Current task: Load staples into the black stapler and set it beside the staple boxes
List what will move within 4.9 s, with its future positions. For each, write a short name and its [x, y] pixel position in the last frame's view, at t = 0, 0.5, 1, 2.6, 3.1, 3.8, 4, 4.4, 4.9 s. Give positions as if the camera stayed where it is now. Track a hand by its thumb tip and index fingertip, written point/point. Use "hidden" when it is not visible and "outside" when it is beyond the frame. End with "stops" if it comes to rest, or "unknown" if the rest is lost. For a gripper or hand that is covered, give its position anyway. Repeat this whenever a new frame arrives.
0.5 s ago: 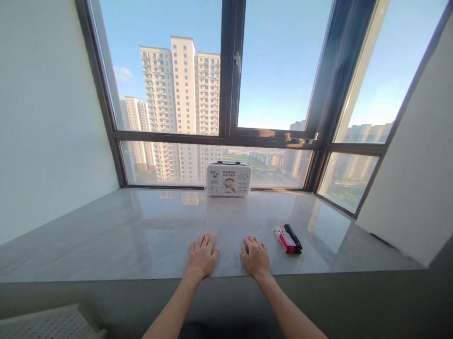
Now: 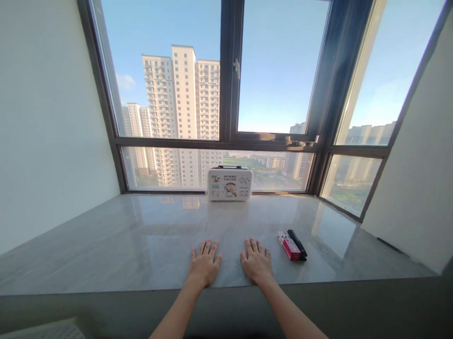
black stapler: [297, 245] [297, 245] [297, 245] [240, 241] [242, 242] [244, 244] [246, 248] [238, 245] [239, 244]
pink staple box: [292, 248] [292, 248] [292, 248] [228, 242] [212, 234] [197, 253] stops
pink staple box: [290, 252] [290, 252] [290, 252] [227, 249] [210, 239] stops
pink staple box: [290, 256] [290, 256] [290, 256] [227, 253] [226, 245] [229, 245] [231, 245] [236, 262] [228, 261]
small white printed box: [282, 237] [282, 237] [282, 237] [232, 231] stops
right hand: [244, 252]/[247, 240] [244, 250]/[247, 239] [243, 249]/[246, 237] [240, 235]/[241, 238] [242, 236]/[243, 239] [244, 239]/[244, 240] [249, 243]/[250, 240] [242, 242]/[236, 237] [250, 225]/[245, 229]

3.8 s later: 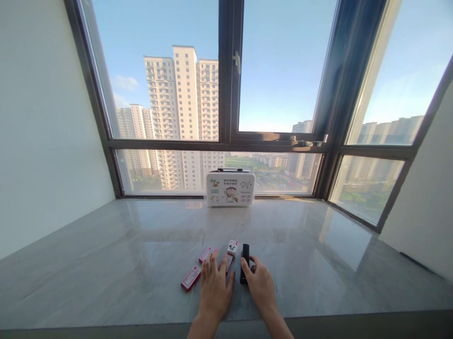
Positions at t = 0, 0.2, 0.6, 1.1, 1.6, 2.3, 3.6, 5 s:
black stapler: [245, 263] [248, 268] [238, 266] [240, 265] [246, 269] [246, 267] [247, 268] [230, 267]
pink staple box: [228, 264] [230, 264] [235, 288] [226, 285] [223, 290] [229, 288] [237, 287] [188, 288]
left hand: [230, 271]/[228, 256] [234, 269]/[234, 256] [240, 303]/[241, 276] [229, 296]/[231, 274] [220, 298]/[219, 286] [225, 295]/[226, 279] [228, 282]/[229, 289] [195, 292]/[189, 291]
right hand: [245, 259]/[246, 258] [251, 264]/[253, 259] [242, 264]/[236, 257] [253, 243]/[247, 246] [248, 278]/[249, 290] [237, 273]/[235, 272] [248, 274]/[256, 293] [226, 272]/[230, 263]

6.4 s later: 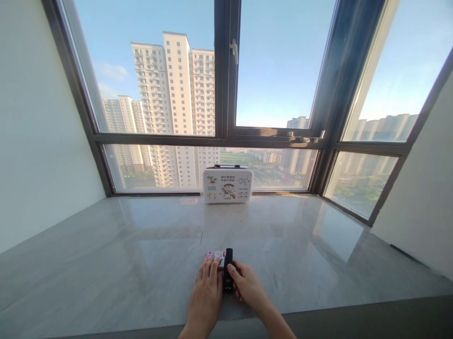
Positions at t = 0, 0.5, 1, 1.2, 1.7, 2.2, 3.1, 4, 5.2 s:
black stapler: [206, 269] [188, 271] stops
pink staple box: [210, 257] [174, 255] [172, 260] stops
small white printed box: [219, 258] [182, 256] stops
left hand: [220, 275]/[222, 259] [179, 272]/[184, 258] [223, 277]/[228, 262] [241, 269]/[238, 252] unknown

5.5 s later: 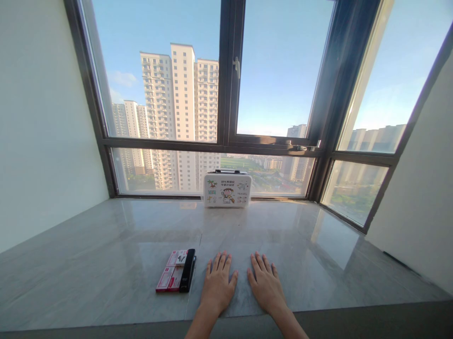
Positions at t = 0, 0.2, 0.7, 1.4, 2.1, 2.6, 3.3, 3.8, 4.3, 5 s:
black stapler: [188, 270] [188, 270] [188, 270] [188, 270] [188, 270] [188, 270] [233, 267] [242, 264] stops
pink staple box: [176, 280] [176, 280] [176, 280] [176, 280] [176, 280] [176, 280] [176, 280] [176, 280] [216, 289] [231, 286]
right hand: [251, 271]/[252, 256] [250, 271]/[252, 256] [250, 271]/[253, 256] [251, 271]/[253, 256] [254, 271]/[254, 257] [229, 266]/[233, 251] [229, 271]/[226, 261] [272, 256]/[263, 255] [237, 283]/[237, 288] [240, 284]/[234, 284]

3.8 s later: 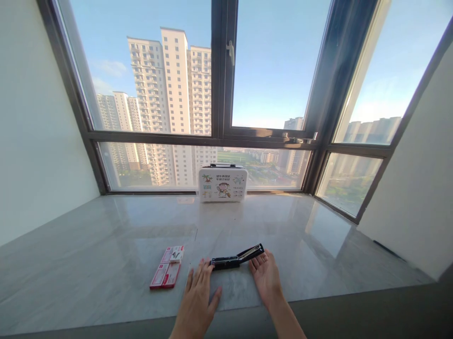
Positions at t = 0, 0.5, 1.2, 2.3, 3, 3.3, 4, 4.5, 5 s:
black stapler: [237, 259] [236, 259] [236, 259] [236, 259] [232, 259] [234, 261] [221, 264] [255, 267] [232, 269]
pink staple box: [171, 275] [211, 285] [226, 281] [233, 282] [230, 280] [230, 280] [230, 280] [227, 276] [222, 281]
left hand: [215, 285]/[214, 264] [207, 296]/[213, 284] [222, 290]/[223, 270] [214, 265]/[213, 261] [216, 269]/[214, 265] [217, 270]/[215, 264] [214, 271]/[214, 265] [222, 288]/[235, 268] [222, 294]/[228, 268]
right hand: [267, 250]/[258, 249] [232, 278]/[232, 283] [235, 279]/[229, 279] [231, 286]/[230, 279] [221, 264]/[222, 261] [241, 262]/[241, 265] [221, 263]/[226, 257] [251, 255]/[248, 261] [232, 258]/[229, 259]

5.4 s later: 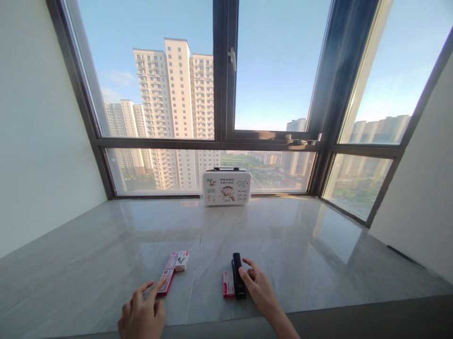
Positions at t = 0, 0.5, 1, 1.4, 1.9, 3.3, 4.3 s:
pink staple box: [164, 282] [209, 286] [230, 283] [230, 290] stops
pink staple box: [172, 261] [172, 261] [172, 261] [170, 269] [204, 291] [230, 281] [230, 283]
left hand: [162, 295]/[168, 279] [214, 301]/[213, 275] [230, 287]/[226, 257] [165, 284]/[165, 273] [204, 303]/[204, 285] [237, 304]/[232, 272] [215, 273]/[212, 263]
right hand: [242, 268]/[242, 261] [236, 276]/[238, 267] [236, 276]/[238, 266] [237, 276]/[239, 266] [236, 275]/[239, 267] [240, 275]/[235, 268] [242, 315]/[245, 272]

